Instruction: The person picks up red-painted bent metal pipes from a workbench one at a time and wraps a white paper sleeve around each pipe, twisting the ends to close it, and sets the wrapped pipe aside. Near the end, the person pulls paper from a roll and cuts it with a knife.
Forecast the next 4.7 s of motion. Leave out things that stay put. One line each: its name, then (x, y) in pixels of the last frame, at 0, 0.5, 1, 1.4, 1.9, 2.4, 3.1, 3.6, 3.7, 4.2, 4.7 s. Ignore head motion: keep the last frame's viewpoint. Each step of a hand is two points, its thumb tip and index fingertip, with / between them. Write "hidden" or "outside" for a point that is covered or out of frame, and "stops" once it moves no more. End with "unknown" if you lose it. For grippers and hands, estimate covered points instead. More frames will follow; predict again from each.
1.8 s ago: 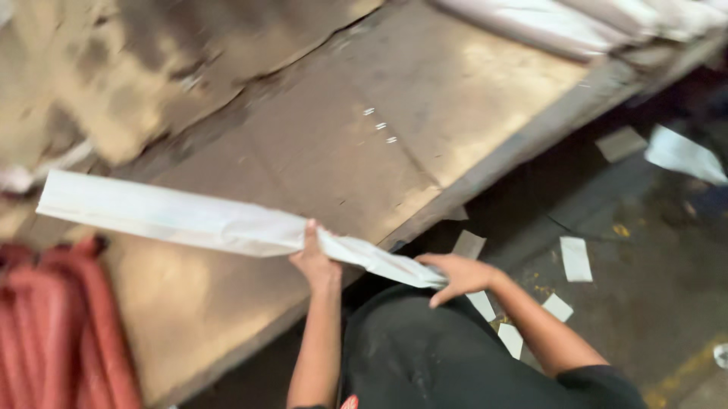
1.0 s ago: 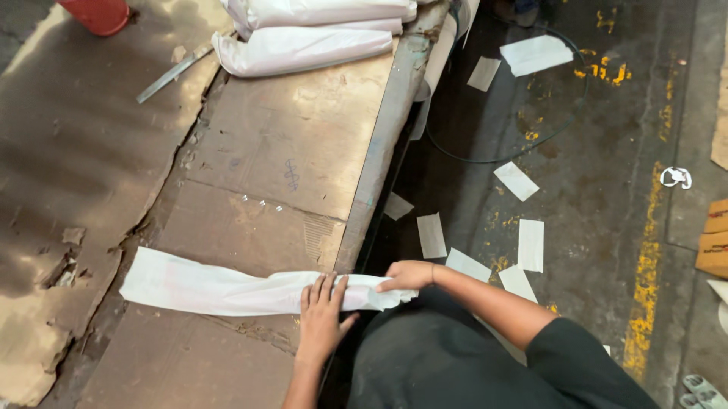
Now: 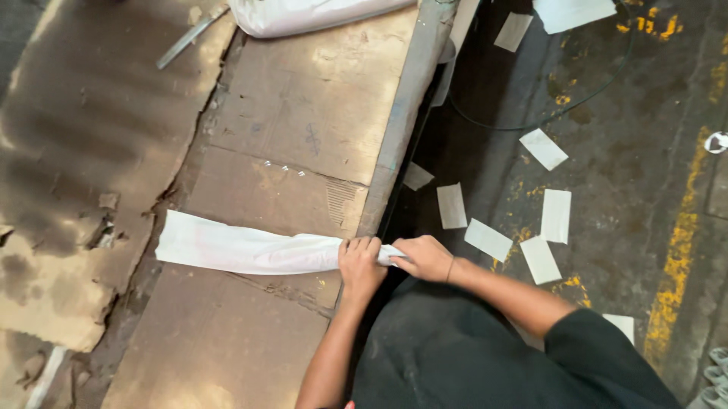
pipe in white paper sleeve: (276, 253) (278, 253) (259, 262) (257, 264) (243, 270) (229, 287) (248, 403) outside outside (255, 352) (344, 278)
left hand: (379, 253)/(377, 247) (379, 250)/(369, 249) (372, 254)/(367, 240) (379, 251)/(368, 250) (375, 253)/(369, 240) (366, 263)/(353, 242) outside outside outside (267, 343)/(228, 334) (340, 286)/(338, 267)
right hand: (391, 263)/(396, 254) (397, 260)/(386, 255) (361, 249)/(357, 235) (396, 251)/(387, 245) (367, 244)/(357, 224) (363, 258)/(343, 236) (411, 271)/(394, 267) (262, 378)/(196, 401) outside (300, 337)/(296, 333) (370, 302)/(368, 289)

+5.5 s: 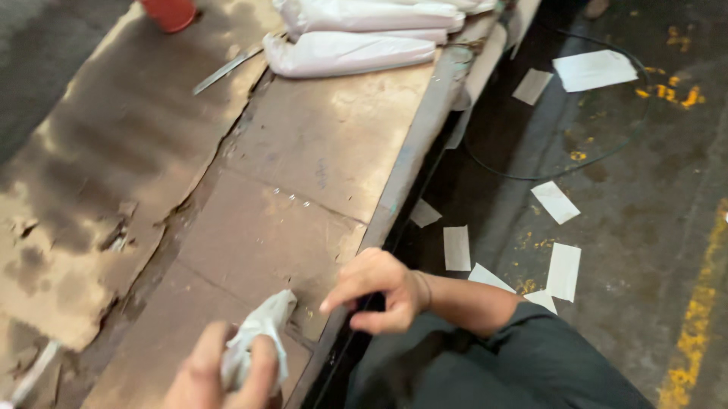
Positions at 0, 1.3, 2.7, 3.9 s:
pipe in white paper sleeve: (257, 339) (330, 119) (292, 113) hidden
long knife with wooden handle: (231, 66) hidden hidden (273, 221)
left hand: (253, 354)/(265, 341) (301, 295)/(283, 290) (274, 214)/(249, 222) outside
right hand: (357, 323)/(330, 309) (419, 122)/(415, 103) unknown

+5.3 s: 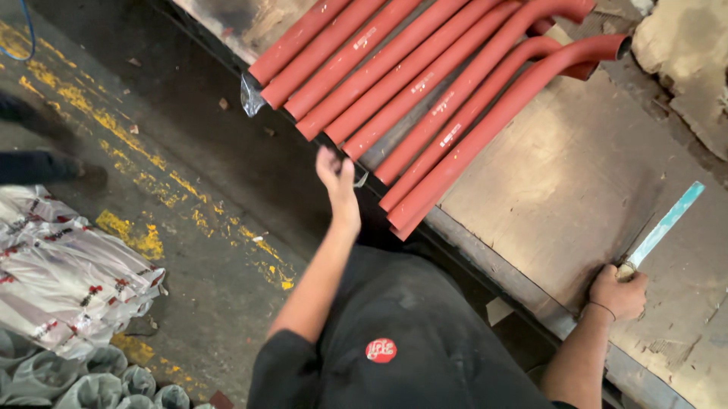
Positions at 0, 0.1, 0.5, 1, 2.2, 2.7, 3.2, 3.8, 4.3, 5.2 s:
long knife with wooden handle: (653, 241) (654, 240) (656, 236) (653, 238) (536, 206) (622, 266) (354, 343) outside outside outside
red bent metal pipe: (427, 82) (425, 81) (431, 97) (431, 97) (431, 97) hidden hidden hidden hidden hidden
red bent metal pipe: (407, 68) (405, 68) (415, 84) (415, 84) (415, 84) hidden hidden hidden hidden hidden
red bent metal pipe: (384, 62) (384, 62) (384, 62) (388, 64) (379, 86) hidden hidden hidden hidden hidden
red bent metal pipe: (364, 43) (364, 43) (364, 43) (373, 48) (359, 71) hidden hidden hidden hidden hidden
left hand: (351, 164)/(331, 150) (342, 144)/(327, 137) (336, 148)/(324, 143) (297, 114)/(296, 115) (323, 304)/(321, 305) (368, 382)/(364, 382) outside outside outside outside
right hand: (614, 265)/(632, 271) (614, 266)/(632, 271) (613, 266)/(633, 272) (615, 265)/(633, 270) (523, 232)/(522, 237) (559, 258)/(558, 248) (357, 376)/(364, 375) outside/(345, 408) outside outside

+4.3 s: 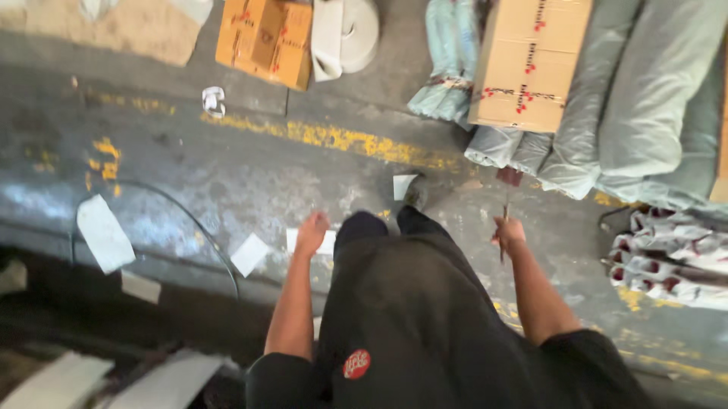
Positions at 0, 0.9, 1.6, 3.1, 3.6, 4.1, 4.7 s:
long knife with wooden handle: (505, 216) (412, 96) outside hidden (355, 2) (355, 2) outside
white paper strip from roll: (326, 40) (326, 40) (326, 40) hidden hidden (328, 93) (347, 85)
left hand: (333, 217)/(327, 213) (326, 159)/(316, 174) (351, 94)/(352, 99) unknown
right hand: (485, 213)/(487, 214) (440, 117)/(440, 113) outside outside outside (366, 25)/(362, 26) outside

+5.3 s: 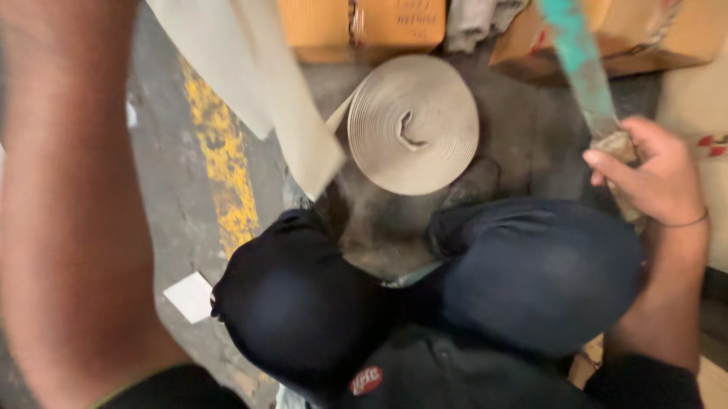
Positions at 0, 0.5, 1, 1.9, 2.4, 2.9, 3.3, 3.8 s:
long knife with wooden handle: (591, 97) outside hidden hidden hidden hidden hidden (454, 140)
white paper strip from roll: (256, 74) (244, 66) (219, 52) (219, 57) (240, 52) (268, 79) (193, 119) (105, 70)
right hand: (589, 157)/(599, 152) (685, 7)/outside outside outside/(683, 47) outside/(687, 67) (715, 171)/(719, 112) (467, 177)/(533, 132) (473, 169)/(496, 107)

